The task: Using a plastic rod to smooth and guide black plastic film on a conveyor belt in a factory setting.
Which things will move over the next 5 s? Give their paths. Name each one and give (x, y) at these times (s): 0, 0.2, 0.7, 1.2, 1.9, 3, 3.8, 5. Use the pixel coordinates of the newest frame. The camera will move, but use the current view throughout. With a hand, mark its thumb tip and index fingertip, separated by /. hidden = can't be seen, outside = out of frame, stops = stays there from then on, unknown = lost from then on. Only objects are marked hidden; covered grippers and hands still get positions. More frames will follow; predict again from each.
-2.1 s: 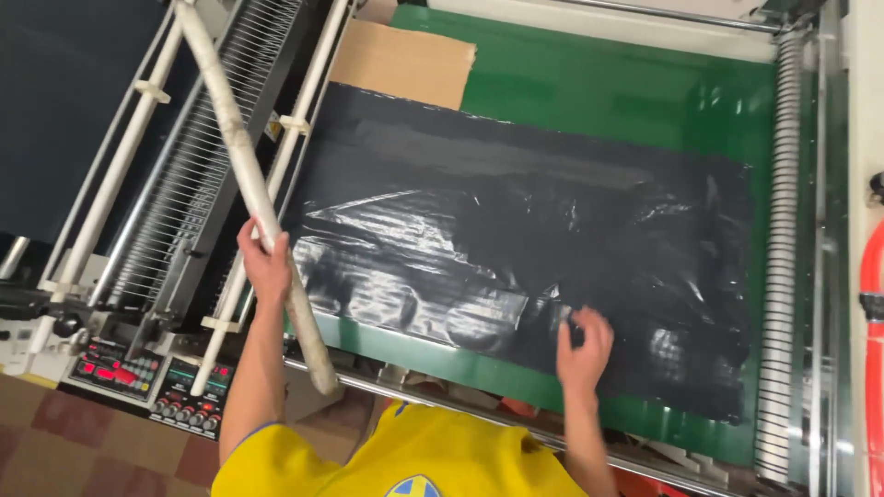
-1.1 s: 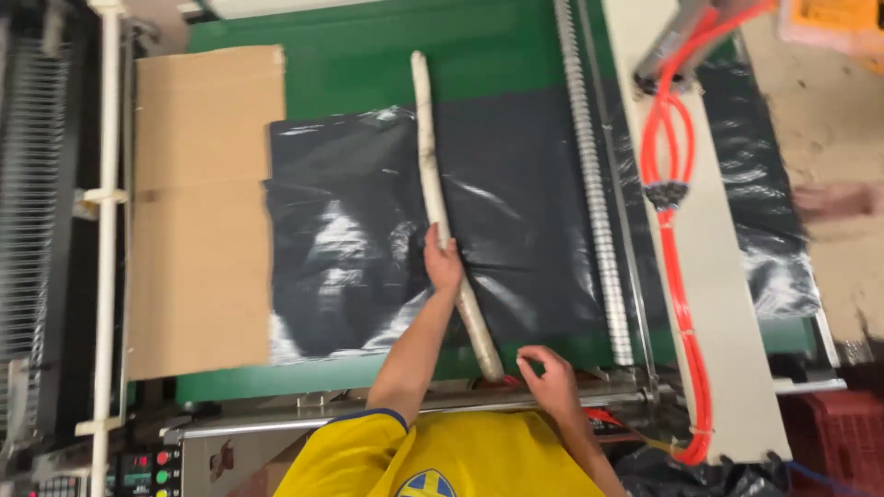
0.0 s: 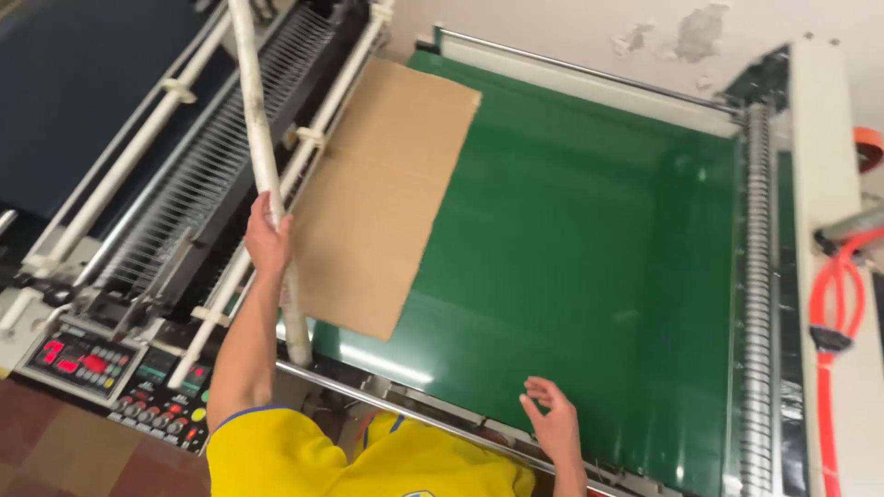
white plastic rod: (265, 173) (326, 201) (658, 304) (428, 242) (254, 218) (489, 240) (369, 234) (652, 325)
black plastic film sheet: hidden (356, 214) (450, 250) (488, 276) (494, 275) (494, 275) hidden hidden
black plastic film sheet: hidden hidden hidden hidden hidden (418, 232) (488, 275) hidden
left hand: (289, 220)/(266, 193) (342, 222)/(325, 198) (656, 309)/(648, 288) (442, 266)/(422, 245) (278, 250)/(251, 232) (495, 264)/(483, 238) (387, 261)/(366, 239) (660, 328)/(651, 305)
right hand: (525, 395)/(528, 380) (566, 437)/(570, 423) (638, 463)/(636, 455) (595, 425)/(605, 396) (522, 361)/(531, 342) (645, 440)/(645, 435) (594, 420)/(618, 409) (641, 470)/(650, 455)

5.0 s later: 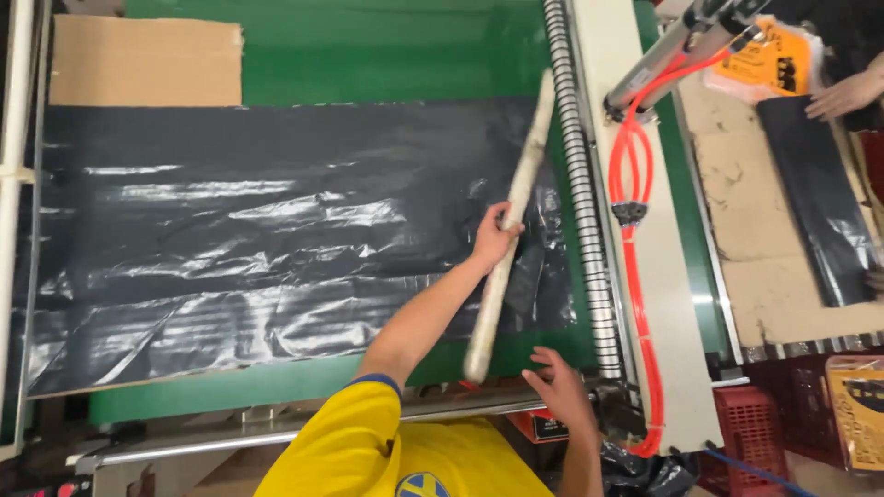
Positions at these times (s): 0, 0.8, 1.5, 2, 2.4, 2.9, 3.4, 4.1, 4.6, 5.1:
white plastic rod: (511, 225) outside (422, 199) (429, 208) (25, 301) (126, 224) (520, 217) (25, 294) (122, 234) (510, 226)
black plastic film sheet: (304, 237) (347, 241) hidden hidden hidden hidden hidden hidden hidden hidden
black plastic film sheet: hidden hidden (262, 232) (304, 241) (344, 245) (437, 231) hidden hidden hidden hidden
black plastic film sheet: hidden hidden hidden hidden hidden (179, 266) (290, 243) (332, 245) (455, 234) hidden
black plastic film sheet: hidden hidden hidden hidden hidden hidden hidden hidden (216, 250) (313, 237)
left hand: (517, 226)/(504, 206) (26, 325)/outside (423, 223)/(414, 193) (438, 226)/(422, 202) (69, 315)/(17, 306) (178, 248)/(135, 234) (531, 212)/(513, 191) (75, 306)/(10, 302) (165, 257)/(119, 242) (516, 243)/(501, 226)
right hand: (526, 370)/(534, 350) (422, 327)/(441, 300) (497, 370)/(506, 349) (496, 343)/(507, 319) (447, 313)/(460, 301) (456, 358)/(459, 344) (501, 366)/(503, 349) (459, 326)/(469, 316) (391, 349)/(390, 341) (479, 378)/(477, 376)

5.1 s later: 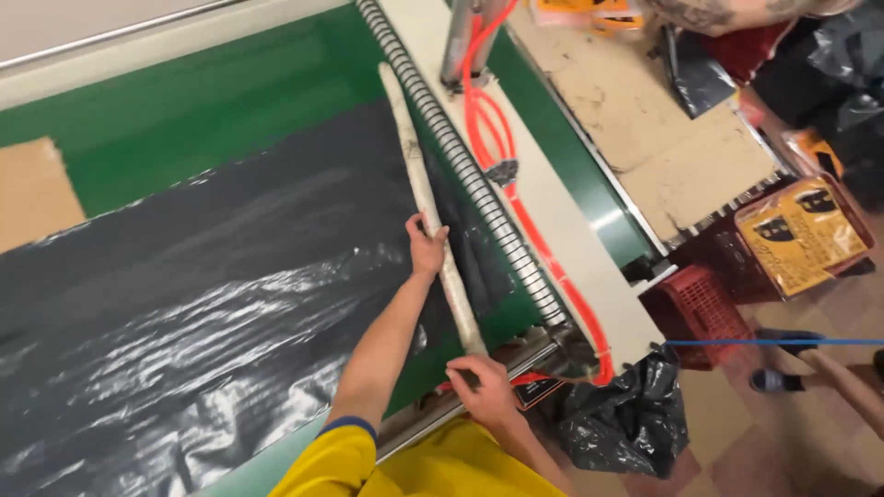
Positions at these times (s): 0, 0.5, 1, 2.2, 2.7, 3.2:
white plastic rod: (428, 214) (91, 345) outside (26, 410) (204, 309) (318, 245)
black plastic film sheet: (235, 304) (210, 311) (274, 292) hidden hidden hidden
black plastic film sheet: hidden hidden (4, 425) (246, 306) (273, 264) hidden
left hand: (439, 227)/(420, 217) (140, 365)/(96, 368) outside (93, 431)/(21, 437) unknown
right hand: (448, 368)/(446, 366) (357, 325)/(361, 292) (353, 390)/(353, 368) (352, 377)/(354, 339) (300, 453)/(298, 421) (360, 431)/(354, 412)

